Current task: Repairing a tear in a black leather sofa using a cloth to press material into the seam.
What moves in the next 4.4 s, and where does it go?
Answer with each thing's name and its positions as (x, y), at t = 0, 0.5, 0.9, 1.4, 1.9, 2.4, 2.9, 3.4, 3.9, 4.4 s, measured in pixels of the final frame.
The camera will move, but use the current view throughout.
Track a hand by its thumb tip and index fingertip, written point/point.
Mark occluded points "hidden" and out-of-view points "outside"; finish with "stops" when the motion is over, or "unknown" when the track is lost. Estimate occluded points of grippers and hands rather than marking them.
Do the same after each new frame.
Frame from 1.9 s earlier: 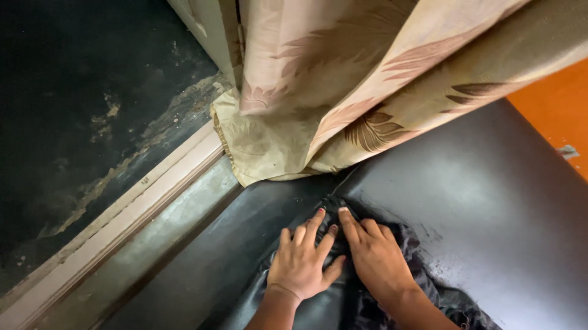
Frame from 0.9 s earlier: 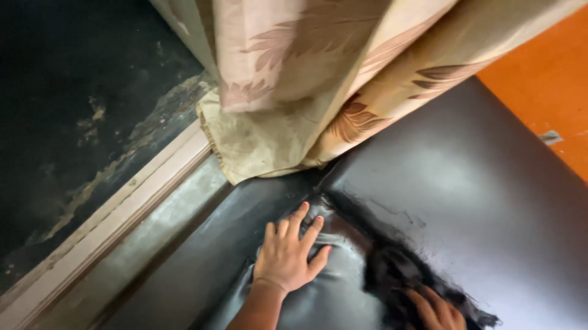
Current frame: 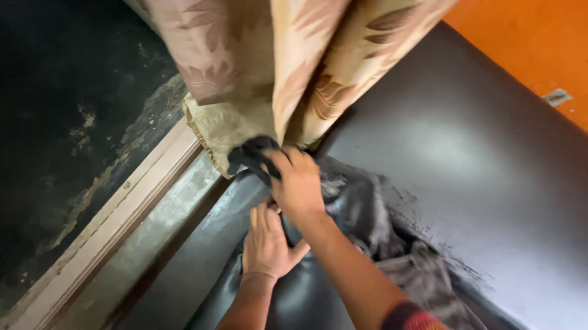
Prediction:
black cloth rag: (358, 220) (295, 233) (351, 287) (386, 298) (368, 292) (359, 252) (376, 295) (350, 278) (388, 302) outside
left hand: (311, 239)/(280, 203) (305, 237)/(292, 205) (300, 248)/(321, 229) (307, 245)/(299, 216) (252, 273)/(230, 256) (245, 277)/(226, 258) (243, 272)/(222, 255) (245, 265)/(228, 250) (233, 238)/(215, 233) (252, 252)/(235, 245)
right hand: (268, 179)/(263, 153) (327, 294)/(347, 243) unknown

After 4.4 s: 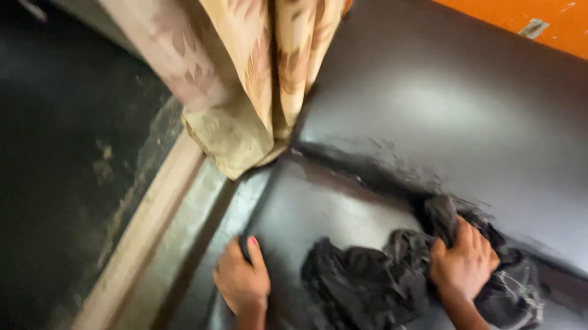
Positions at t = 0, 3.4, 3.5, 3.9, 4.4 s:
black cloth rag: (404, 275) (501, 315) (490, 317) (459, 328) (466, 307)
right hand: (442, 238)/(459, 222) (465, 236)/(503, 247) (452, 232)/(490, 243) (398, 243)/(410, 221) outside

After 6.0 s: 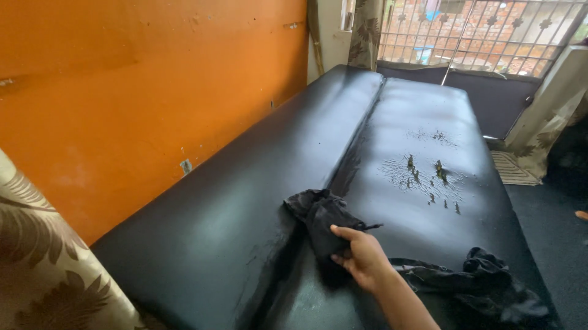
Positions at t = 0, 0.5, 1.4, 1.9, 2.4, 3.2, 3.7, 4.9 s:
black cloth rag: (345, 243) (350, 229) (432, 233) (406, 279) (393, 230) (397, 241) (391, 249) (382, 275)
right hand: (336, 227)/(333, 227) (371, 197)/(367, 198) (368, 184)/(380, 191) (325, 222)/(325, 216) (337, 187)/(340, 186) (332, 195)/(335, 196) (318, 221)/(321, 225) (304, 245)/(309, 249)

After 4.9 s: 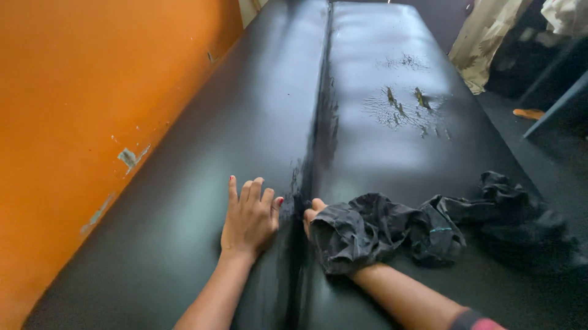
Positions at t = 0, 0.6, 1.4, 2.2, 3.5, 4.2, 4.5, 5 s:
black cloth rag: (404, 229) (403, 229) (412, 221) (386, 184) (428, 297) (439, 249) (433, 268) (449, 242)
left hand: (280, 199)/(270, 194) (279, 196)/(267, 189) (281, 194)/(268, 186) (279, 192)/(267, 181) (286, 216)/(289, 195) (296, 254)/(280, 204) (293, 252)/(284, 203) (290, 248)/(286, 202)
right hand: (307, 219)/(313, 222) (304, 213)/(307, 215) (301, 202)/(307, 201) (281, 188)/(286, 186) outside/(303, 328) (309, 236)/(314, 234) (302, 307)/(308, 285) (320, 211)/(323, 201)

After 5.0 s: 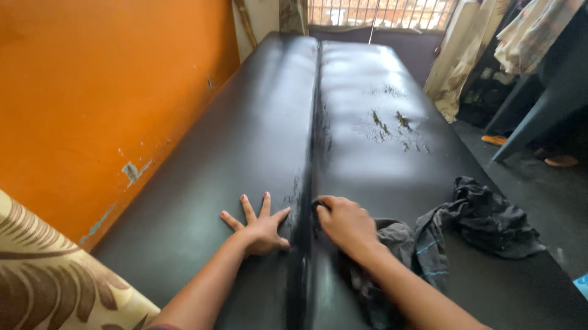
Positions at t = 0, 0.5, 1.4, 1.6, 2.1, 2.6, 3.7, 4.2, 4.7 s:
black cloth rag: (432, 238) (432, 228) (369, 160) (368, 147) (369, 182) (383, 245) (498, 238) (465, 219) (488, 209)
left hand: (290, 250)/(287, 209) (288, 233)/(284, 204) (274, 209)/(272, 187) (273, 213)/(271, 193) (270, 201)/(269, 182) (278, 210)/(274, 192) (338, 223)/(331, 212) (437, 298)/(445, 286) (462, 278)/(454, 278)
right hand: (319, 213)/(320, 206) (316, 269)/(316, 272) (313, 144)/(313, 144) (312, 133)/(312, 136) (306, 178)/(311, 181) (304, 271)/(308, 270) (392, 286)/(379, 272) (514, 221)/(522, 208) (543, 200)/(545, 197)

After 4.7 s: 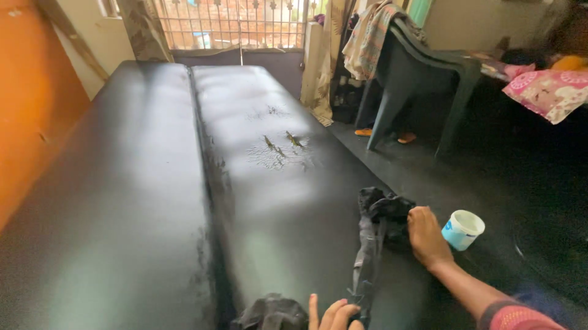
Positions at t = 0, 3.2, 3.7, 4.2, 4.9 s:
black cloth rag: (372, 234) hidden (274, 56) outside outside

